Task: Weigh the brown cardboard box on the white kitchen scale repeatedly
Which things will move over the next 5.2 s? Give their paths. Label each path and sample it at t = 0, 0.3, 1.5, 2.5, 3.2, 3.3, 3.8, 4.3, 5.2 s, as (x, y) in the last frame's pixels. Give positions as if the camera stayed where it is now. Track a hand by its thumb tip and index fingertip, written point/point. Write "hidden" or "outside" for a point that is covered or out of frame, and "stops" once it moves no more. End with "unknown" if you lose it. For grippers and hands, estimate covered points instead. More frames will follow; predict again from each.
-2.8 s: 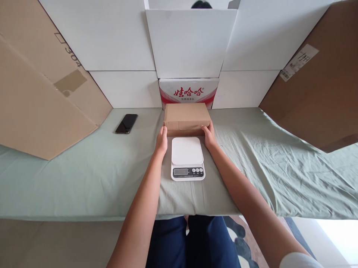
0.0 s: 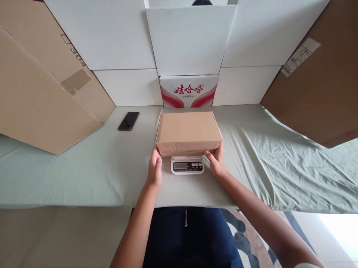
small brown cardboard box: (189, 133) (189, 134) (188, 134) (188, 134) (188, 134) (188, 134) (188, 134) (188, 134) (185, 111)
left hand: (158, 157)/(161, 141) (158, 157)/(161, 141) (155, 157)/(162, 142) (143, 158)/(152, 138) (144, 157)/(152, 138) (144, 157)/(153, 138) (146, 158)/(155, 139) (148, 158)/(157, 139) (152, 130)/(163, 123)
right hand: (205, 150)/(215, 131) (205, 150)/(214, 132) (214, 150)/(211, 135) (229, 143)/(230, 128) (226, 143)/(224, 129) (225, 143)/(223, 130) (222, 144)/(220, 130) (220, 145)/(217, 130) (206, 129)/(212, 113)

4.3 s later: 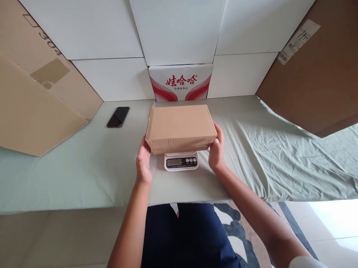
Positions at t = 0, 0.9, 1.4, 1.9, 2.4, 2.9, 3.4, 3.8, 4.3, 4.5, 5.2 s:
small brown cardboard box: (181, 129) (177, 104) (178, 110) (178, 110) (181, 110) (182, 118) (182, 127) (182, 127) (182, 128) (181, 128) (180, 106)
left hand: (137, 156)/(148, 135) (141, 126)/(155, 117) (150, 116)/(158, 113) (116, 119)/(125, 112) (149, 116)/(162, 113) (143, 146)/(158, 131) (143, 154)/(159, 138) (143, 155)/(158, 139) (140, 155)/(153, 136) (142, 156)/(155, 138) (151, 114)/(162, 112)
right hand: (214, 139)/(212, 123) (200, 123)/(206, 104) (194, 114)/(198, 104) unknown

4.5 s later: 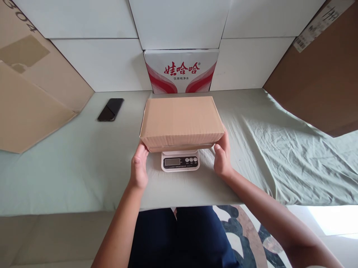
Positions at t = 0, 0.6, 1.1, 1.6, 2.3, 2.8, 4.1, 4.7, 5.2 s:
small brown cardboard box: (181, 124) (180, 99) (180, 103) (180, 99) (179, 122) (182, 124) (177, 98) (179, 102) (179, 101)
left hand: (134, 157)/(151, 135) (147, 107)/(159, 105) (145, 108)/(153, 104) unknown
right hand: (215, 145)/(217, 122) (197, 105)/(203, 90) (201, 106)/(209, 97) (195, 113)/(201, 98) (206, 149)/(211, 124) (208, 145)/(213, 122) (201, 102)/(200, 92) (228, 100)/(228, 96) (197, 110)/(200, 95)

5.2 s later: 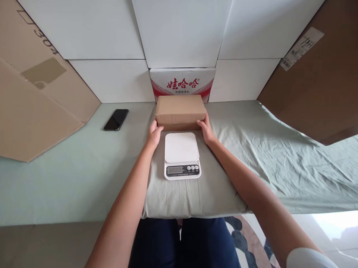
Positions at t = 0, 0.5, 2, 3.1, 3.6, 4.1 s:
small brown cardboard box: (181, 112) (182, 124) (183, 134) (180, 112) stops
left hand: (163, 126)/(163, 118) (157, 152)/(157, 138) (153, 159)/(154, 144) unknown
right hand: (198, 121)/(200, 107) (204, 148)/(214, 122) (213, 151)/(213, 132) (196, 119)/(203, 105) (212, 116)/(216, 108) (199, 121)/(197, 112)

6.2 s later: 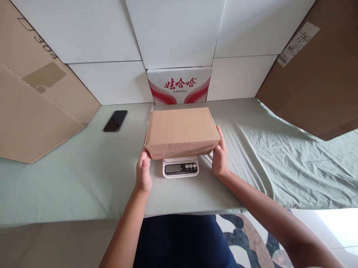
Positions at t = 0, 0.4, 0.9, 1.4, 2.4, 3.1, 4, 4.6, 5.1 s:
small brown cardboard box: (182, 133) (181, 133) (180, 108) (179, 112) (178, 113) (175, 104) (178, 131) stops
left hand: (144, 159)/(153, 142) (144, 158)/(154, 142) (141, 128)/(152, 120) (149, 117)/(157, 114) (142, 118)/(158, 114) (132, 125)/(153, 115) (138, 164)/(151, 141) (136, 166)/(151, 144) (136, 167)/(151, 144)
right hand: (215, 145)/(215, 128) (218, 143)/(217, 127) (204, 125)/(209, 105) (197, 116)/(200, 105) (196, 118)/(194, 108) (194, 127)/(204, 103) (203, 154)/(205, 131) stops

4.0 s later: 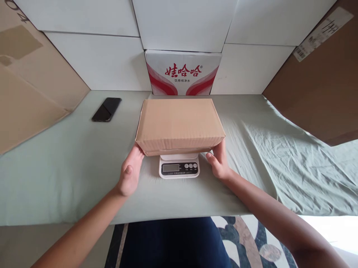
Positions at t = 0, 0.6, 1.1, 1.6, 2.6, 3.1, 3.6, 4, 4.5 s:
left hand: (130, 164)/(147, 136) (128, 167)/(147, 140) (127, 168)/(148, 140) (128, 168)/(147, 141) (123, 159)/(138, 132) (125, 150)/(134, 127) (127, 152)/(137, 129) (132, 151)/(141, 132) (133, 159)/(143, 137)
right hand: (207, 154)/(211, 128) (208, 155)/(213, 128) (208, 154)/(213, 129) (209, 153)/(213, 129) (225, 137)/(224, 124) (223, 130)/(218, 124) (220, 131)/(213, 128) (221, 131)/(211, 129) (225, 136)/(213, 127)

